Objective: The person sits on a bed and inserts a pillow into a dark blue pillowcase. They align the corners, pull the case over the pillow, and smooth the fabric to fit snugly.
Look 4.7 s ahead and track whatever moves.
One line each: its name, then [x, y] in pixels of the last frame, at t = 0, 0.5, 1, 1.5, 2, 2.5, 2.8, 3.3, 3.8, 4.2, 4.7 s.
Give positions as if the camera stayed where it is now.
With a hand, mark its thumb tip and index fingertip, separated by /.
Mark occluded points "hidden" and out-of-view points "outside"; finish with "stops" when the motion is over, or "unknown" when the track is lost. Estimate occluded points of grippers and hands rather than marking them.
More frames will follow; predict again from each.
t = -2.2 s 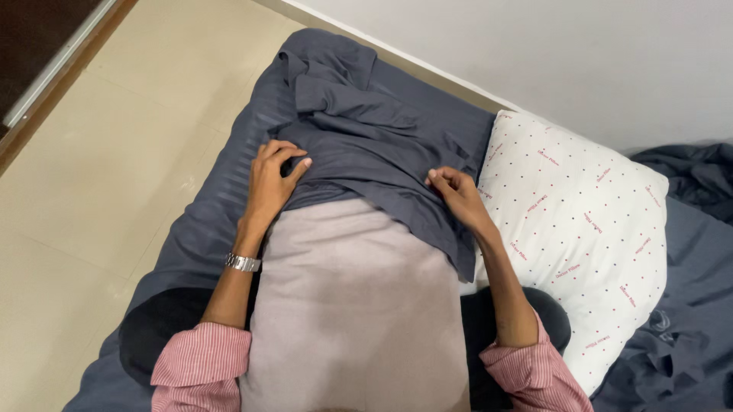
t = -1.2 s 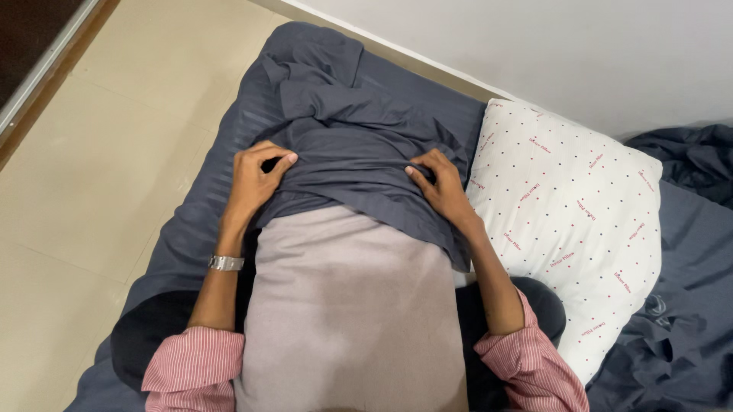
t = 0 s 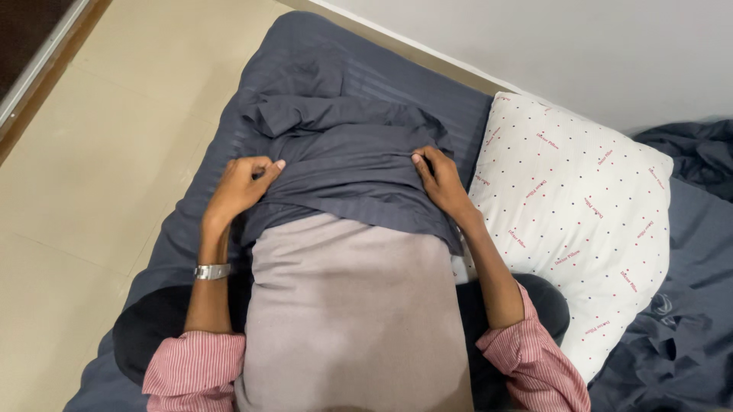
dark blue pillowcase: [349, 160] [345, 161] [349, 168] [351, 172] [342, 170] [342, 177] [345, 175] [339, 175] [349, 195] [350, 176] [370, 211]
pale mauve pillow: [355, 303] [354, 303] [352, 314] [356, 315] [351, 315] [349, 317] [352, 313] [349, 324] [360, 363] [356, 314] [369, 355]
left hand: [281, 165]/[262, 185] [268, 152]/[266, 172] [274, 157]/[258, 166] [277, 183]/[263, 171] [277, 177]/[275, 172] [272, 174]/[273, 175] [278, 178]/[270, 185] [272, 200]/[253, 183] [227, 178]/[213, 167] [261, 183]/[258, 188] [255, 195]/[237, 193]
right hand: [414, 156]/[415, 159] [411, 180]/[422, 184] [405, 180]/[421, 195] [419, 189]/[423, 190] [406, 168]/[409, 163] [419, 165]/[416, 166] [408, 180]/[409, 179] [404, 190]/[415, 172] [476, 199]/[487, 175] [436, 180]/[442, 178] [497, 177]/[491, 147]

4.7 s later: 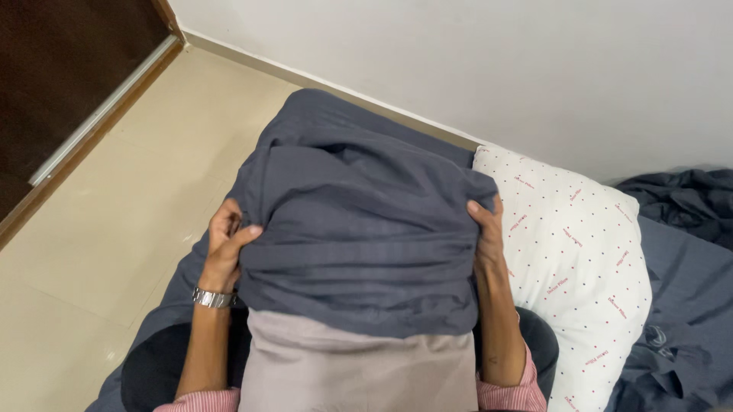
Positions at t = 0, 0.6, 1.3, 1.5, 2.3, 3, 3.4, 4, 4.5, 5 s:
dark blue pillowcase: [361, 235] [341, 259] [359, 213] [360, 211] [352, 197] [349, 193] [345, 200] [348, 208] [350, 199] [351, 196]
pale mauve pillow: [361, 366] [354, 389] [356, 334] [356, 332] [351, 324] [354, 323] [349, 331] [355, 339] [353, 335] [352, 332]
left hand: [263, 222]/[247, 221] [227, 271]/[224, 239] [281, 220]/[277, 220] [282, 227]/[281, 216] [279, 219]/[272, 214] [286, 222]/[272, 204] [278, 226]/[245, 199] [271, 214]/[278, 223] [304, 253]/[283, 221] [291, 237]/[286, 233]
right hand: [464, 202]/[459, 180] [501, 242]/[497, 241] [436, 180]/[432, 191] [409, 213]/[432, 192] [409, 213]/[440, 204] [411, 231]/[435, 219] [408, 231]/[424, 199] [441, 231]/[444, 229] [432, 240]/[438, 220] [431, 240]/[437, 230]

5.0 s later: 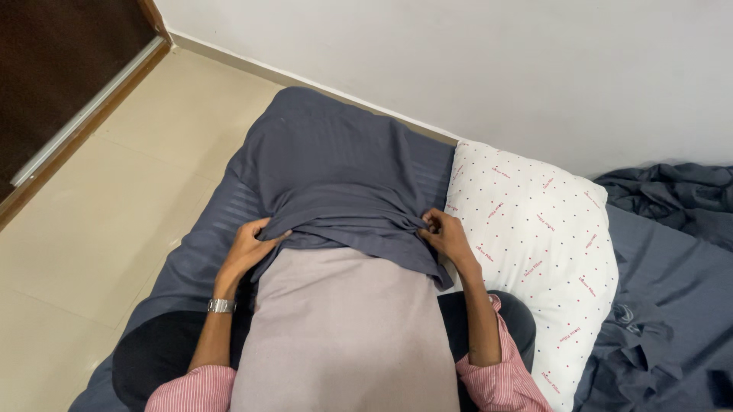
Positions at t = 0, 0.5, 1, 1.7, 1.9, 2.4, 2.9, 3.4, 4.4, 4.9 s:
left hand: [285, 233]/[279, 230] [290, 231]/[288, 230] [309, 234]/[284, 208] [278, 209]/[274, 216] [283, 217]/[271, 207] [279, 230]/[273, 213] [279, 218]/[258, 196] [301, 251]/[270, 196] [289, 229]/[272, 232] [297, 244]/[281, 224]
right hand: [419, 232]/[424, 223] [411, 215]/[419, 204] [419, 222]/[431, 218] [407, 217]/[402, 217] [416, 207]/[415, 203] [421, 199]/[427, 195] [403, 212]/[417, 191] [412, 209]/[424, 208] [418, 231]/[421, 212] [415, 222]/[418, 214]

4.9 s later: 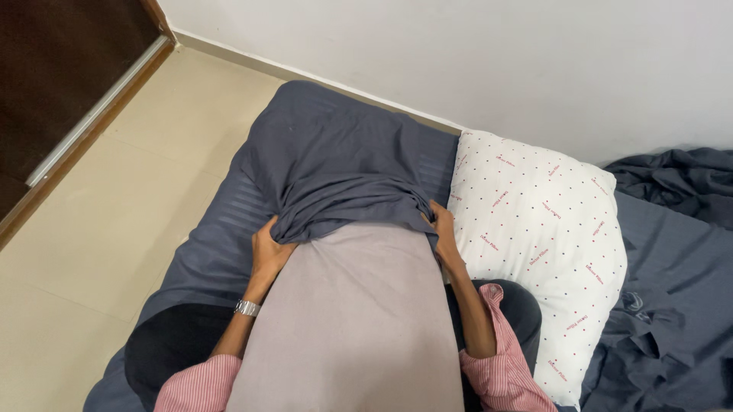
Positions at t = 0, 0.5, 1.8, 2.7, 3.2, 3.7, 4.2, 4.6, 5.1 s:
dark blue pillowcase: [346, 177] [342, 175] [346, 180] [341, 180] [343, 183] [344, 186] [348, 194] [340, 191] [340, 185]
left hand: [302, 236]/[286, 217] [291, 228]/[273, 208] [323, 224]/[312, 199] [299, 215]/[285, 208] [328, 227]/[321, 210] [285, 227]/[278, 210] [292, 239]/[285, 214] [292, 236]/[286, 220] [278, 217]/[276, 207]
right hand: [419, 216]/[422, 208] [397, 224]/[416, 198] [369, 229]/[379, 209] [378, 236]/[379, 217] [352, 231]/[353, 204] [426, 212]/[426, 199] [434, 247]/[423, 212] [420, 216]/[424, 212] [418, 221]/[416, 214]

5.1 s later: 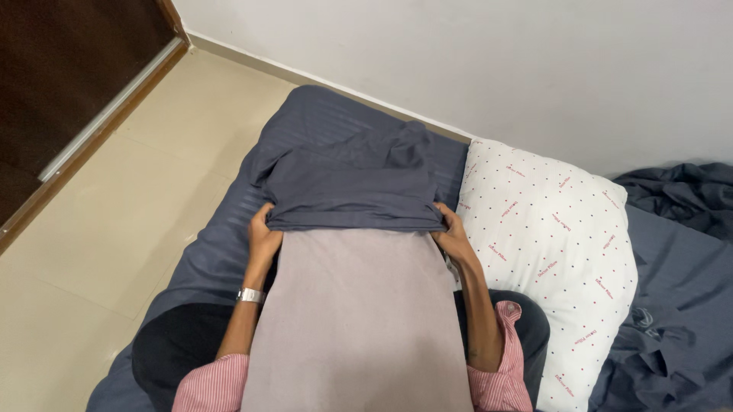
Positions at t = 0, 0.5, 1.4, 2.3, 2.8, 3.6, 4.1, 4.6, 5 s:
dark blue pillowcase: [349, 185] [353, 186] [385, 190] [358, 179] [352, 180] [352, 191] [354, 195] stops
pale mauve pillow: [357, 317] [359, 320] [373, 340] [362, 309] [360, 312] [356, 320] stops
left hand: [287, 215]/[286, 206] [298, 229]/[289, 211] [296, 227]/[285, 224] [301, 232]/[300, 211] [287, 226]/[277, 208] [288, 227]/[286, 215] [305, 242]/[303, 215] [300, 237]/[310, 200] [309, 229]/[315, 214]
right hand: [426, 224]/[424, 217] [420, 215]/[424, 212] [439, 231]/[441, 210] [425, 220]/[427, 212] [426, 221]/[431, 213] [412, 235]/[424, 213] [420, 223]/[423, 211] [424, 212]/[429, 202] [419, 232]/[415, 204]

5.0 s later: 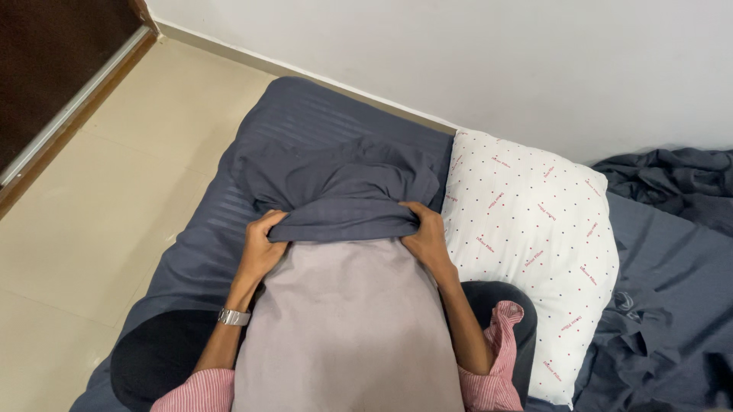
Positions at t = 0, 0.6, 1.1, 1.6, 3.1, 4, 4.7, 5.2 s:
dark blue pillowcase: [341, 192] [340, 207] [343, 200] [342, 205] [344, 199] stops
left hand: [291, 232]/[296, 217] [323, 262]/[315, 249] [276, 236]/[270, 207] [280, 231]/[278, 221] [284, 217]/[260, 192] [298, 225]/[297, 208] [294, 232]/[294, 209] [276, 218]/[272, 200]
right hand: [404, 230]/[399, 202] [405, 223]/[406, 208] [407, 221]/[415, 210] [417, 220]/[417, 217] [407, 207]/[420, 201] [390, 223]/[397, 208] [406, 218]/[417, 219] [413, 213]/[411, 205]

